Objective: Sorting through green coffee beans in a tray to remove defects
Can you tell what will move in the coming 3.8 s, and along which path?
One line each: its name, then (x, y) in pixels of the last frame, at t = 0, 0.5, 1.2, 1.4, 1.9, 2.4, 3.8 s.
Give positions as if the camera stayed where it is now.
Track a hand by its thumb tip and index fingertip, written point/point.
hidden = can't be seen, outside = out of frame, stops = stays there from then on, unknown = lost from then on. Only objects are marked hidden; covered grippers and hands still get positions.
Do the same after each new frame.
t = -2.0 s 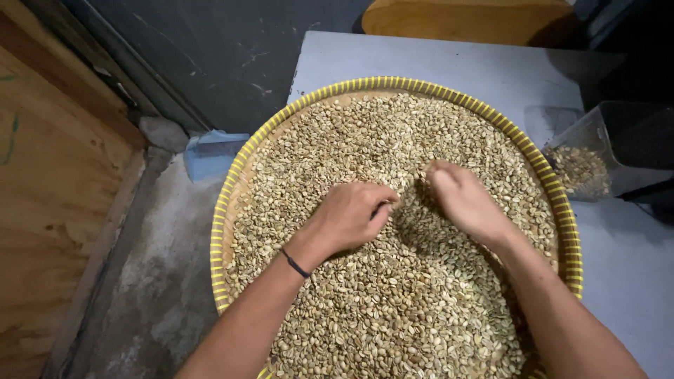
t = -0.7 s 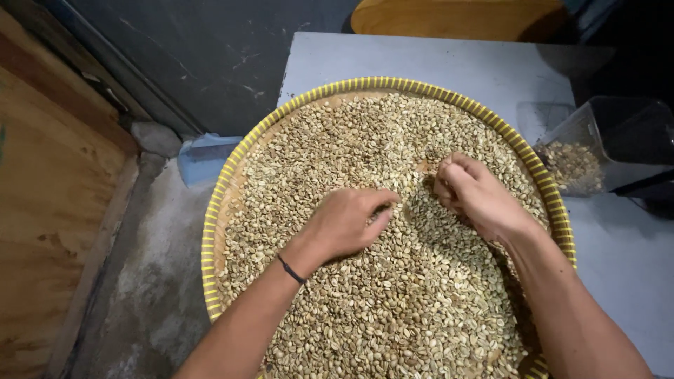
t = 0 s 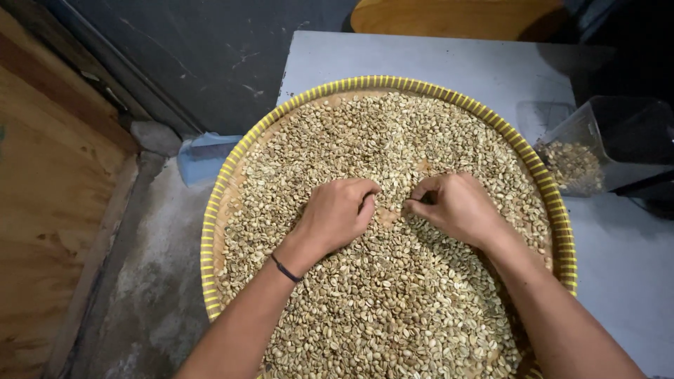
pile of green coffee beans: (384, 247) (384, 247) (384, 247) (384, 247) (384, 247) (384, 247) (404, 222)
small handful of defective coffee beans: hidden (372, 213) (383, 198) hidden hidden hidden hidden
left hand: (370, 203)/(376, 202) (360, 174)/(389, 189) (366, 175)/(410, 173) (421, 210)/(409, 160) (348, 263)/(322, 229) (352, 282)/(328, 237) (370, 179)/(351, 142)
right hand: (409, 210)/(412, 210) (410, 174)/(404, 187) (415, 167)/(388, 163) (397, 187)/(366, 185) (380, 245)/(421, 261) (466, 123)/(468, 143) (358, 276)/(357, 215)

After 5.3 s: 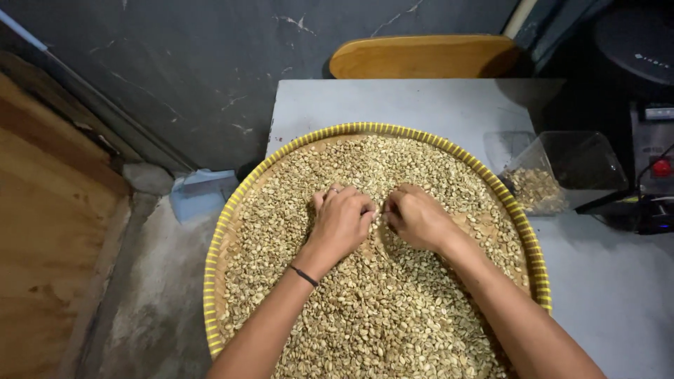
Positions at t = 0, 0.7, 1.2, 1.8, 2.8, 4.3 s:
left hand: (370, 221)/(372, 219) (366, 213)/(367, 215) (356, 208)/(360, 204) (357, 230)/(359, 230) (370, 254)/(377, 251) (354, 219)/(360, 217)
right hand: (392, 225)/(396, 222) (392, 229)/(396, 223) (386, 233)/(392, 225) (398, 206)/(387, 206) (396, 207)/(392, 213) (388, 219)/(386, 218)

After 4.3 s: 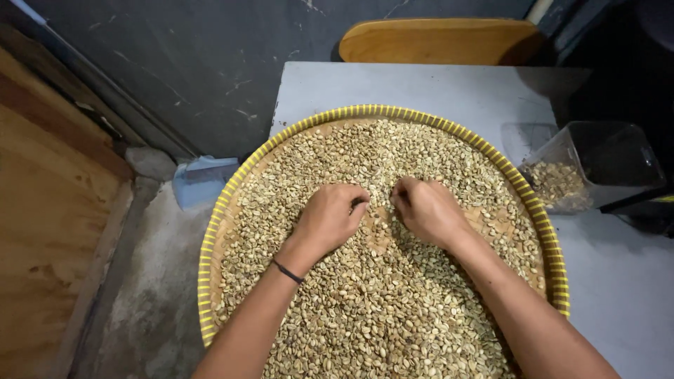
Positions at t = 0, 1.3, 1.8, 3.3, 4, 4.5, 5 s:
left hand: (362, 210)/(369, 209) (352, 179)/(354, 190) (352, 217)/(353, 223) (345, 192)/(349, 202) (339, 192)/(340, 202) (347, 226)/(351, 224) (352, 200)/(350, 206)
right hand: (398, 212)/(395, 210) (384, 234)/(388, 227) (385, 220)/(377, 230) (376, 228)/(366, 220) (357, 234)/(358, 231) (380, 233)/(381, 230) (401, 181)/(397, 192)

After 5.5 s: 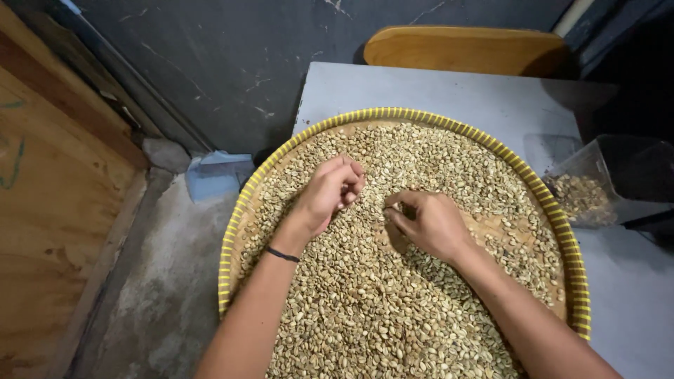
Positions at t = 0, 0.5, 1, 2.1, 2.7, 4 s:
left hand: (358, 176)/(359, 173) (369, 220)/(370, 219) (356, 177)/(359, 196) (370, 220)/(365, 225) (375, 194)/(377, 202) (374, 233)/(383, 230)
right hand: (388, 219)/(385, 209) (399, 221)/(401, 214) (387, 228)/(393, 225) (421, 203)/(417, 203) (413, 223)/(409, 225) (391, 237)/(398, 229)

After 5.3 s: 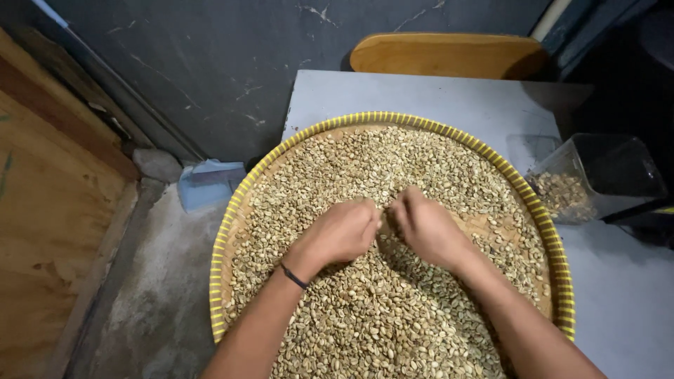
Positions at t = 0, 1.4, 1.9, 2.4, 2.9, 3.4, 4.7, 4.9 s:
pile of green coffee beans: (388, 265) (388, 265) (305, 278) (315, 268) (373, 251) (391, 249) (390, 256) (390, 256)
left hand: (368, 228)/(368, 242) (440, 222)/(427, 176) (372, 313)/(352, 274) (372, 278)/(357, 233) (339, 224)/(312, 182) (370, 172)/(361, 143) (372, 224)/(378, 213) (360, 190)/(373, 181)
right hand: (391, 215)/(397, 217) (407, 200)/(380, 194) (367, 228)/(390, 255) (436, 144)/(436, 147) (406, 172)/(412, 140) (389, 174)/(385, 143) (412, 218)/(401, 218) (386, 207)/(382, 202)

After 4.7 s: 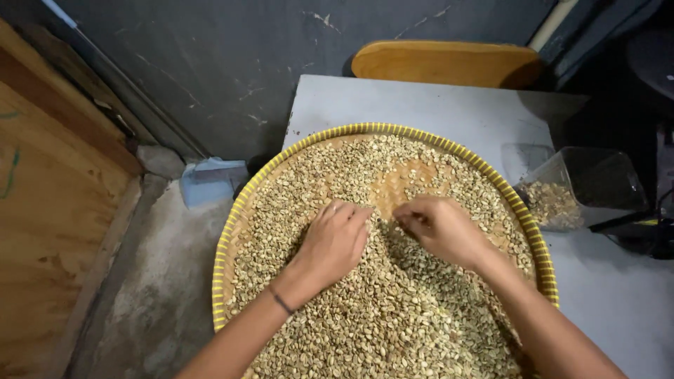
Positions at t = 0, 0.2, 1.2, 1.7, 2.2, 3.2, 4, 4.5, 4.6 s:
left hand: (365, 228)/(371, 217) (355, 195)/(367, 187) (377, 219)/(374, 224) (375, 195)/(377, 200) (360, 189)/(369, 186) (356, 190)/(359, 194) (334, 188)/(336, 193) (337, 209)/(347, 199) (334, 208)/(344, 196)
right hand: (402, 223)/(392, 222) (379, 211)/(376, 206) (431, 197)/(413, 201) (413, 222)/(416, 220) (414, 222)/(417, 220) (403, 194)/(406, 198) (386, 231)/(368, 242) (396, 212)/(398, 212) (392, 219)/(389, 208)

